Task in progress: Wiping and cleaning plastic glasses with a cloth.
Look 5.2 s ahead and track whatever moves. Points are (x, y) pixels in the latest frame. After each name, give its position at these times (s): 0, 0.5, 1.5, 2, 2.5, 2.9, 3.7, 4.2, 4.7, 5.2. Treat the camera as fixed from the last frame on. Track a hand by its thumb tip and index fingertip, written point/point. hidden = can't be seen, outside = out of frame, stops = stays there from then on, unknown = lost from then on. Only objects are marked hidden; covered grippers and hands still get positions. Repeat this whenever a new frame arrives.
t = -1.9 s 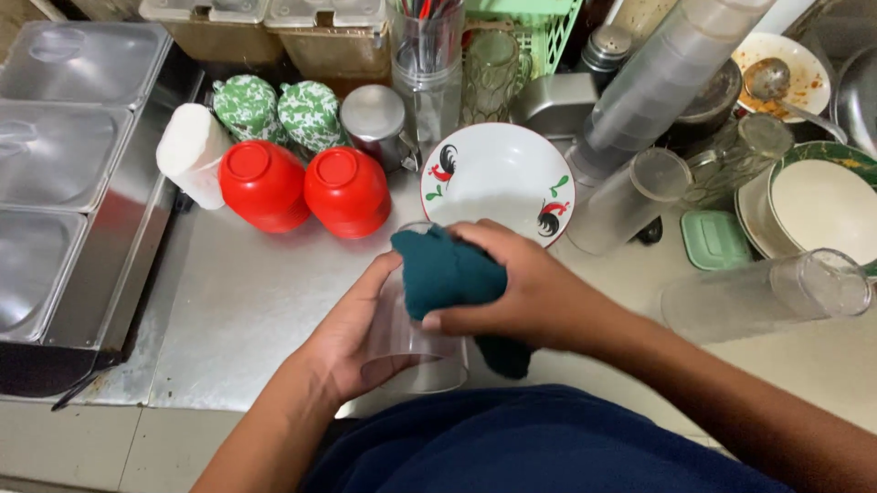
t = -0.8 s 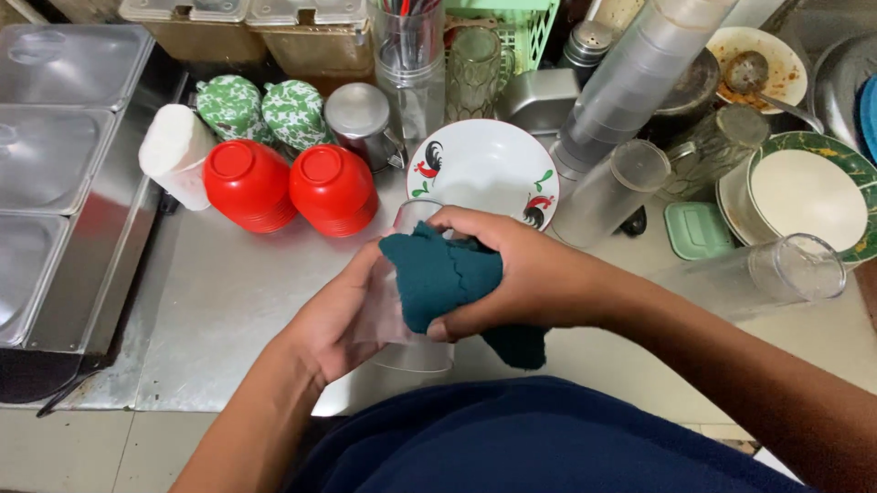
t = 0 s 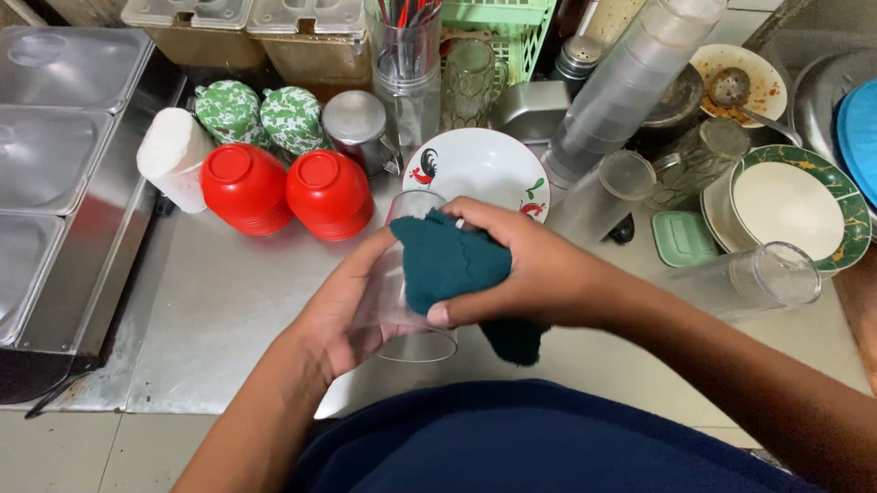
dark green cloth: (459, 273) (484, 229) (488, 259) (480, 276) (523, 303) (580, 321) stops
clear plastic glass: (408, 279) (422, 277) (385, 242) (387, 227) (391, 215) (402, 243) (743, 117) (613, 185) (617, 173) (617, 173)
clear plastic glass: (743, 285) (743, 285) (743, 285) (743, 285) (743, 285) (743, 285) (743, 285) (743, 285) (743, 285) (792, 278)
clear plastic glass: (717, 290) (717, 290) (717, 290) (717, 290) (717, 290) (717, 290) (717, 290) (717, 290) (717, 290) (759, 281)
left hand: (390, 225)/(433, 235) (407, 225)/(441, 246) (339, 200)/(375, 216) (356, 196)/(380, 203) (378, 181)/(385, 182) (403, 231)/(380, 205) (427, 264)/(413, 236) (414, 266)/(403, 244) (421, 269)/(408, 259) (463, 273)/(452, 242)
right hand: (439, 320)/(426, 244) (449, 278)/(446, 211) (450, 284)/(447, 239) (447, 279)/(443, 260) (528, 264)/(492, 281) (558, 304)/(579, 237) (676, 158)/(745, 108) (577, 204)/(646, 161) (766, 192)/(869, 138) (813, 255)/(825, 243)

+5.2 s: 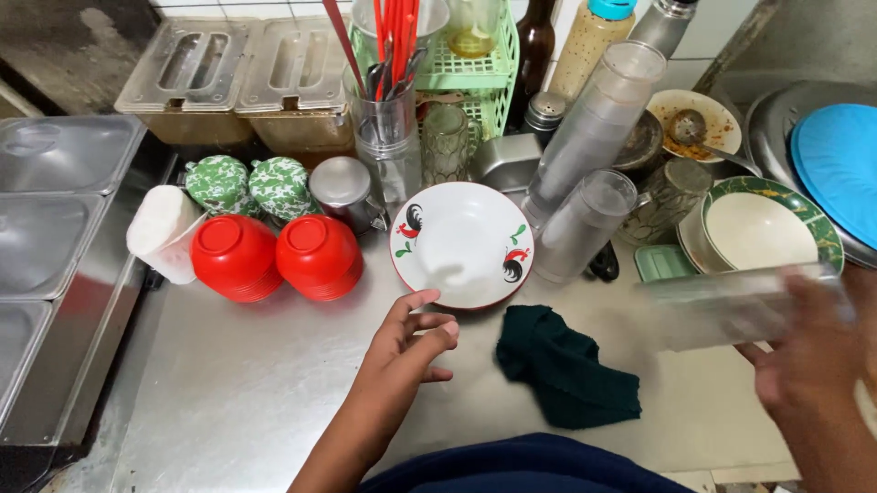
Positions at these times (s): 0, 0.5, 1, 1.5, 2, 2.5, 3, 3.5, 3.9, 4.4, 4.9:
dark green cloth: (565, 367) (565, 367) (565, 367) (565, 367) (565, 367) (565, 367) (524, 352) (474, 395) (322, 466) (273, 424) outside
clear plastic glass: (754, 304) (544, 292) (511, 298) (493, 304) (449, 329) (421, 327) (378, 380) (380, 440) (341, 445) (327, 418) (263, 319)
clear plastic glass: (726, 308) (571, 280) (540, 284) (605, 259) (691, 300) (663, 295) stops
left hand: (450, 327)/(438, 296) (528, 331)/(483, 268) (429, 281)/(461, 280) (414, 289)/(449, 303) (369, 325)/(431, 323) (340, 328)/(392, 302) (323, 329)/(401, 317) (428, 439)/(429, 367) (387, 452)/(386, 358) (360, 481)/(382, 361) (189, 263)/(259, 274)
right hand: (772, 278)/(783, 264) (627, 221)/(583, 226) (566, 232)/(557, 226) (633, 215)/(615, 227) (700, 269)/(738, 259) (630, 293)/(646, 262) (542, 368)/(537, 315) (477, 415)/(450, 378) (443, 377)/(401, 331) (374, 450)/(352, 428) (260, 353)/(213, 304)

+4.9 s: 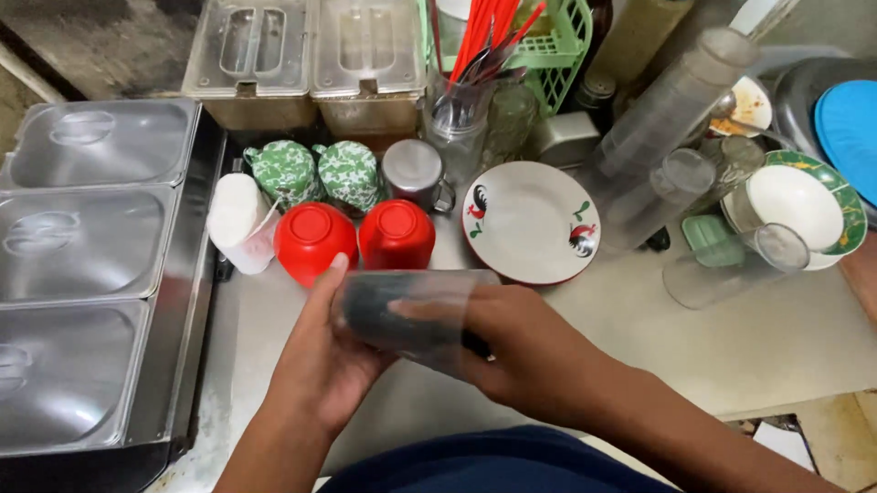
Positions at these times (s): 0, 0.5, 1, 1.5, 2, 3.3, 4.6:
dark green cloth: (391, 312) (360, 305) (393, 285) (400, 245) (422, 241) (405, 243) (457, 281)
clear plastic glass: (414, 318) (405, 317) (413, 294) (411, 276) (416, 274) (387, 257) (408, 256)
left hand: (337, 264)/(389, 271) (349, 248)/(359, 248) (361, 219)/(376, 230) (380, 213)/(398, 222) (381, 209)/(396, 221) (349, 198)/(374, 208) (368, 215)/(416, 214)
right hand: (440, 354)/(398, 308) (404, 330)/(386, 278) (412, 343)/(407, 273) (411, 314)/(380, 247) (427, 321)/(398, 264) (423, 316)/(393, 239) (479, 266)/(456, 261)

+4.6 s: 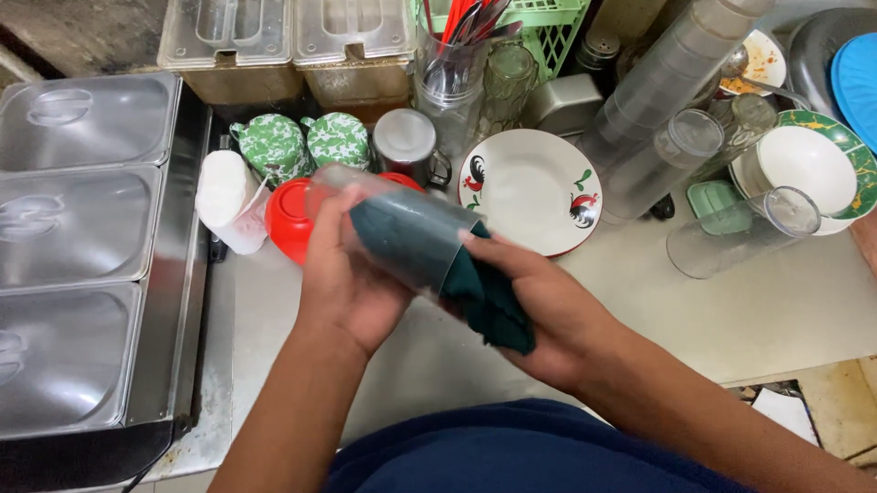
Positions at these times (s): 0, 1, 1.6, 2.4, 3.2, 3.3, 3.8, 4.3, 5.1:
dark green cloth: (445, 264) (440, 251) (463, 270) (481, 266) (438, 318) (459, 303) (493, 271) (519, 331) (584, 343)
clear plastic glass: (395, 231) (393, 222) (373, 205) (407, 261) (410, 315) (417, 325) (441, 335) (464, 333) (516, 354)
left hand: (347, 188)/(402, 185) (377, 189)/(408, 186) (336, 177)/(400, 185) (377, 217)/(427, 225) (384, 262)/(432, 267) (394, 262)/(442, 280) (405, 275)/(452, 287) (424, 272)/(466, 267) (485, 290)/(516, 296)
right hand: (472, 239)/(448, 233) (437, 286)/(439, 212) (481, 250)/(446, 265) (462, 285)/(480, 239) (420, 366)/(414, 278) (428, 339)/(428, 256) (467, 284)/(469, 240) (507, 377)/(495, 292) (582, 388)/(555, 300)

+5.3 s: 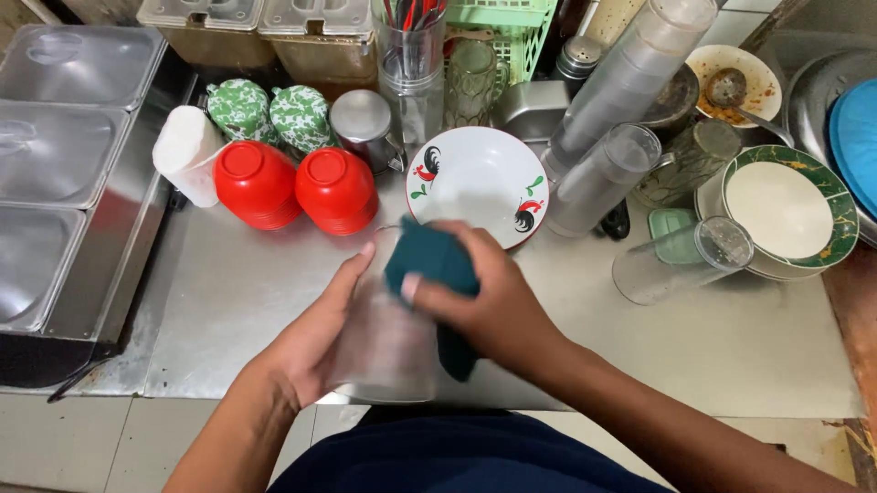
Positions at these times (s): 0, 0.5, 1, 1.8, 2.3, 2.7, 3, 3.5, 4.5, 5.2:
dark green cloth: (436, 271) (440, 266) (360, 300) (352, 241) (361, 229) (350, 247) (364, 256) (381, 261) (398, 306) (413, 296)
clear plastic glass: (388, 318) (380, 309) (348, 295) (324, 264) (346, 244) (347, 256) (336, 247) (346, 312) (327, 275) (333, 267)
left hand: (367, 247)/(415, 278) (361, 243)/(410, 284) (326, 234)/(384, 271) (304, 198)/(361, 217) (330, 183)/(378, 221) (335, 209)/(376, 232) (329, 190)/(375, 226) (337, 249)/(378, 278) (309, 230)/(350, 242) (310, 215)/(348, 235)
right hand: (412, 290)/(425, 234) (411, 268)/(430, 235) (340, 334)/(350, 261) (329, 263)/(354, 202) (343, 259)/(347, 189) (338, 273)/(346, 200) (342, 283)/(362, 211) (347, 279)/(370, 227) (379, 261)/(383, 256) (414, 244)/(409, 254)

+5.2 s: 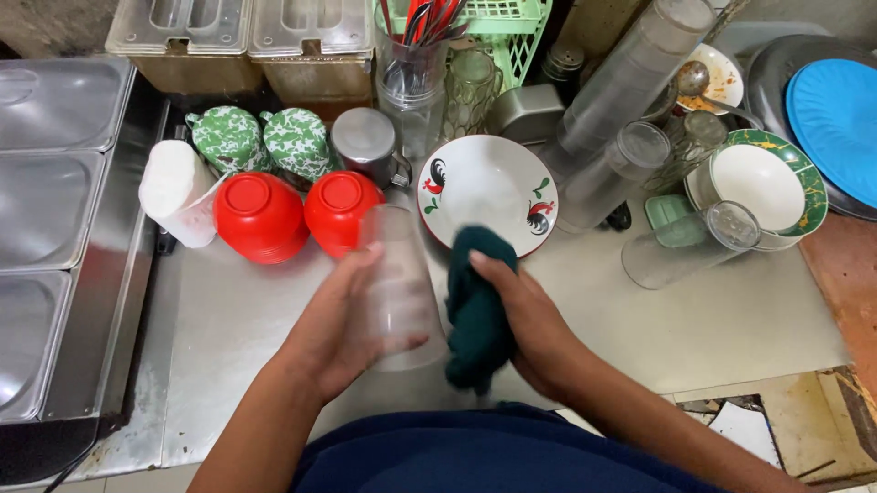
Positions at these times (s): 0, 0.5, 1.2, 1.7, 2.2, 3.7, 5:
dark green cloth: (478, 308) (418, 318) (424, 313) (445, 267) (429, 317) (422, 294) (472, 244)
clear plastic glass: (397, 289) (395, 311) (391, 318) (408, 334) (404, 322) (411, 320) (420, 276)
left hand: (375, 239)/(402, 255) (367, 268)/(419, 279) (376, 256)/(425, 272) (387, 257)/(430, 283) (381, 264)/(425, 266) (395, 246)/(440, 267) (399, 216)/(439, 242)
right hand: (480, 257)/(462, 266) (402, 360)/(397, 286) (400, 365)/(398, 273) (419, 279)/(440, 252) (406, 355)/(412, 275) (409, 333)/(407, 244) (452, 239)/(461, 217)

